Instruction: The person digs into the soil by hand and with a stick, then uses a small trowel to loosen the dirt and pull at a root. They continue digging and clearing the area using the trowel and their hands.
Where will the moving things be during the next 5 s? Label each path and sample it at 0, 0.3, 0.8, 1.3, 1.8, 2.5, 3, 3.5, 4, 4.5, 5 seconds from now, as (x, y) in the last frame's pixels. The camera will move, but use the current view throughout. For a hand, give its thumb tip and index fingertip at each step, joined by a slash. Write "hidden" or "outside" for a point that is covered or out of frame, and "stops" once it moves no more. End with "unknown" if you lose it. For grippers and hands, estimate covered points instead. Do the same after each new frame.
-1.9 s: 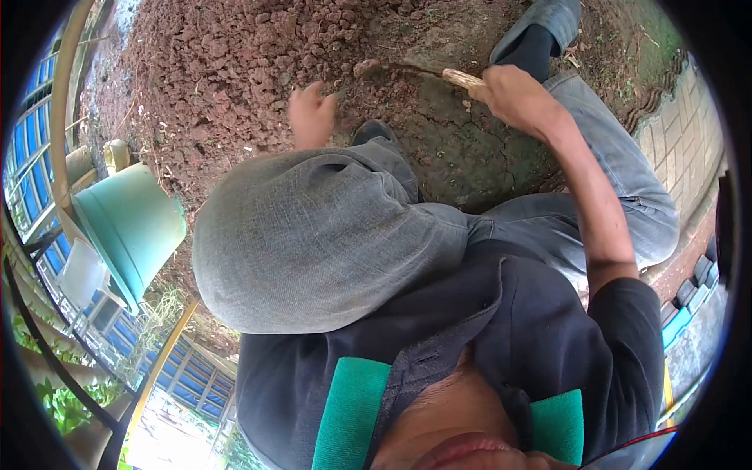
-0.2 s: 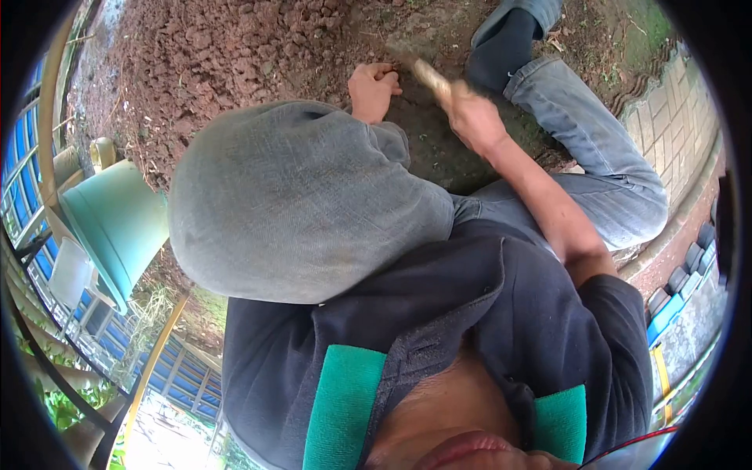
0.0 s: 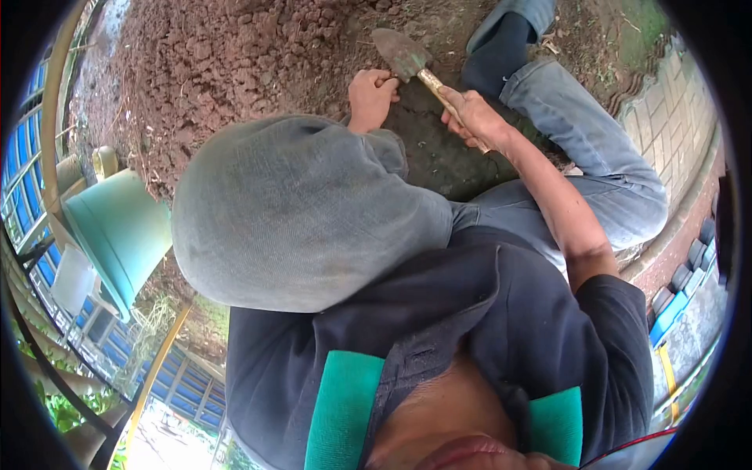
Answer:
small trowel with wooden handle: (424, 75) (421, 28) (440, 46) (417, 54) (420, 57) (397, 92) (352, 96) (408, 72) (408, 46) (409, 72) (404, 76)
left hand: (395, 89)/(389, 84) (391, 83)/(389, 80) (402, 87)/(394, 68) (397, 76)/(386, 64) (393, 76)/(390, 73) (365, 80)/(362, 75) (257, 74)/(231, 68) (275, 79)/(260, 74) (373, 72)/(371, 67) (382, 81)/(382, 87) (382, 84)/(379, 87)
right hand: (437, 96)/(449, 116) (442, 86)/(444, 79) (457, 68)/(464, 100) (438, 86)/(448, 91) (436, 87)/(447, 90) (404, 108)/(415, 130) (372, 112)/(393, 119) (430, 93)/(443, 106) (431, 75)/(446, 83) (429, 96)/(435, 101) (424, 96)/(436, 115)

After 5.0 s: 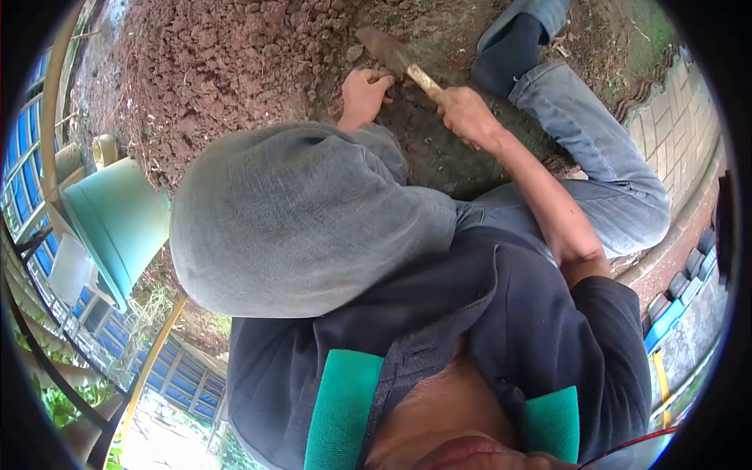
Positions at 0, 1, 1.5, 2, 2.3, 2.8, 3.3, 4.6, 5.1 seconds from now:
small trowel with wooden handle: (414, 70) (410, 48) (391, 45) (404, 84) (409, 67) (401, 35) (349, 73) (428, 68) outside
left hand: (391, 78)/(387, 81) (371, 76)/(362, 68) (380, 74)/(379, 72) (382, 82)/(380, 83) (379, 85)/(379, 86) (385, 88)/(378, 78) (246, 104)/(239, 106) (248, 97)/(247, 94) (278, 55)/(272, 52)
right hand: (434, 92)/(445, 112) (434, 81)/(446, 92) (421, 81)/(433, 90) (434, 103)/(426, 97) (432, 102)/(423, 96) (411, 62)/(420, 72) (382, 96)/(391, 103) (452, 101)/(463, 118) outside

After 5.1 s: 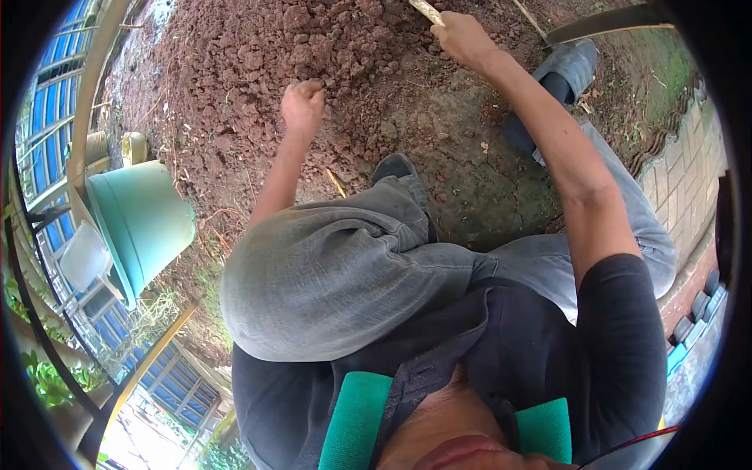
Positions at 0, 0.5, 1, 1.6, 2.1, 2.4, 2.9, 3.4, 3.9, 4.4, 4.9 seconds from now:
small trowel with wooden handle: (415, 2) (480, 79) (468, 120) (453, 112) (459, 112) (457, 103) (458, 98) (462, 93) (436, 124) (441, 146) (434, 116)
left hand: (324, 92)/(318, 87) (376, 60)/(347, 40) (443, 129)/(421, 109) (437, 128)/(421, 115) (430, 129)/(424, 121) (428, 125)/(421, 118) (429, 121)/(425, 117) (388, 101)/(371, 94) (411, 132)/(402, 124) (419, 151)/(405, 140) (415, 131)/(404, 127)
right hand: (436, 32)/(448, 34) (496, 117)/(501, 130) (489, 144)/(495, 148) (470, 142)/(482, 148) (473, 140)/(483, 162) (471, 143)/(482, 145) (468, 143)/(479, 143) (477, 126)/(485, 148) (454, 149)/(465, 158) (459, 170)/(472, 169) (457, 157)/(467, 162)

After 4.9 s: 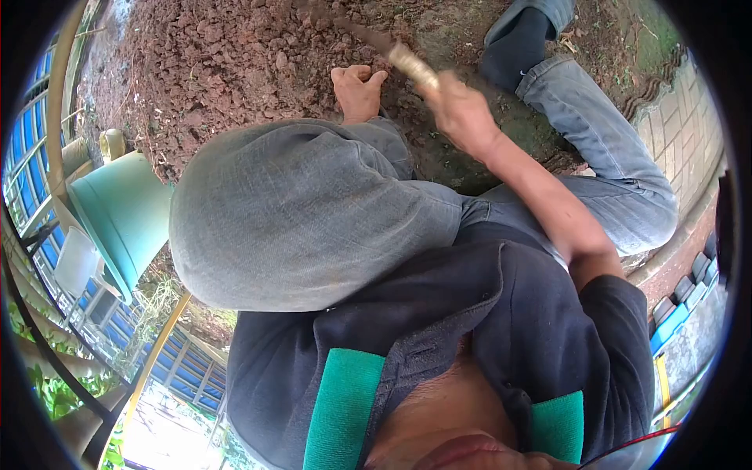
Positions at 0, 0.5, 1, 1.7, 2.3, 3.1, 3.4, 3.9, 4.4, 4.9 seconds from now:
small trowel with wooden handle: (398, 54) (399, 70) (425, 49) (408, 48) (418, 61) (373, 39) (324, 64) (315, 63) (309, 66) (486, 30)
left hand: (384, 75)/(372, 73) (380, 84)/(369, 83) (388, 49)/(371, 36) (397, 68)/(387, 62) (383, 70)/(373, 67) (297, 72)/(298, 72) (241, 82)/(241, 86) (236, 30)/(247, 32) outside outside
right hand: (427, 94)/(440, 100) (428, 99)/(443, 98) (445, 70)/(455, 69) (435, 82)/(452, 89) (438, 87)/(449, 118) (396, 66)/(406, 68) (357, 82)/(368, 83) (351, 80)/(382, 91) (352, 76)/(370, 137) (514, 17)/(508, 35)

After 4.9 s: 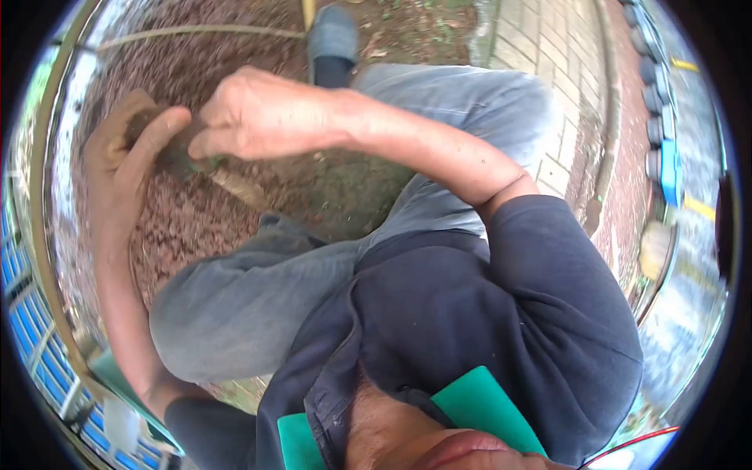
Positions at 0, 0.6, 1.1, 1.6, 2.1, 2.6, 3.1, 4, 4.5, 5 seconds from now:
small trowel with wooden handle: (206, 167) (618, 115) (618, 119) (653, 85) (317, 131) (275, 138) (274, 157) (221, 156) (270, 169) (266, 163)
left hand: (175, 122)/(166, 104) (168, 166)/(167, 158) (153, 172)/(150, 169) (148, 220)/(147, 220) (150, 175)/(138, 176) (155, 164)/(143, 170) (259, 181)/(253, 185) (259, 184)/(258, 184) (258, 184)/(259, 184) (253, 182)/(247, 180)
right hand: (208, 149)/(228, 148) (647, 106)/(639, 109) (620, 123)/(614, 138) (640, 70)/(641, 76) (310, 101)/(312, 107) (298, 166)/(294, 164) (293, 162)/(295, 156) (257, 174)/(260, 162) (289, 175)/(303, 168) (288, 170)/(302, 162)

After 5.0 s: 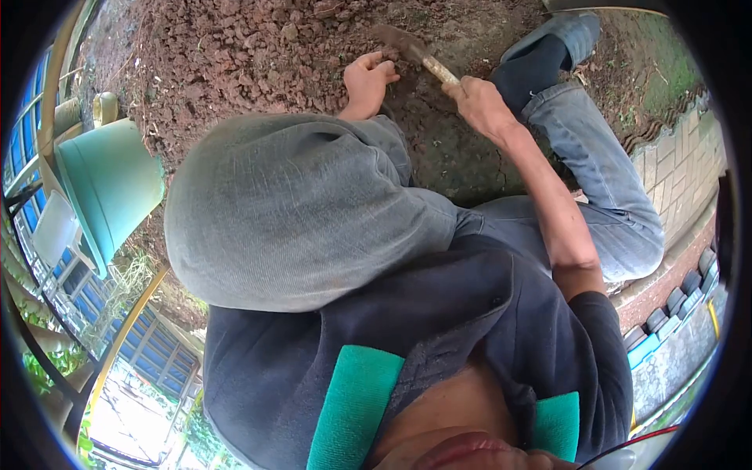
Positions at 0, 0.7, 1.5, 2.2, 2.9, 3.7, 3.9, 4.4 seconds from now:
small trowel with wooden handle: (429, 62) (423, 63) (460, 28) (478, 47) (448, 62) (441, 60) (450, 53) (447, 63)
left hand: (391, 64)/(382, 56) (344, 40)/(337, 33) outside (396, 53)/(392, 35) (417, 73)/(403, 67) (414, 74)/(403, 71) (415, 72)/(404, 70) (412, 64)/(406, 64)
right hand: (447, 89)/(462, 95) (444, 90)/(455, 92) (453, 59)/(456, 74) (480, 84)/(486, 106) (464, 96)/(478, 102) (456, 93)/(471, 95) (457, 95)/(472, 98) (463, 92)/(476, 99)

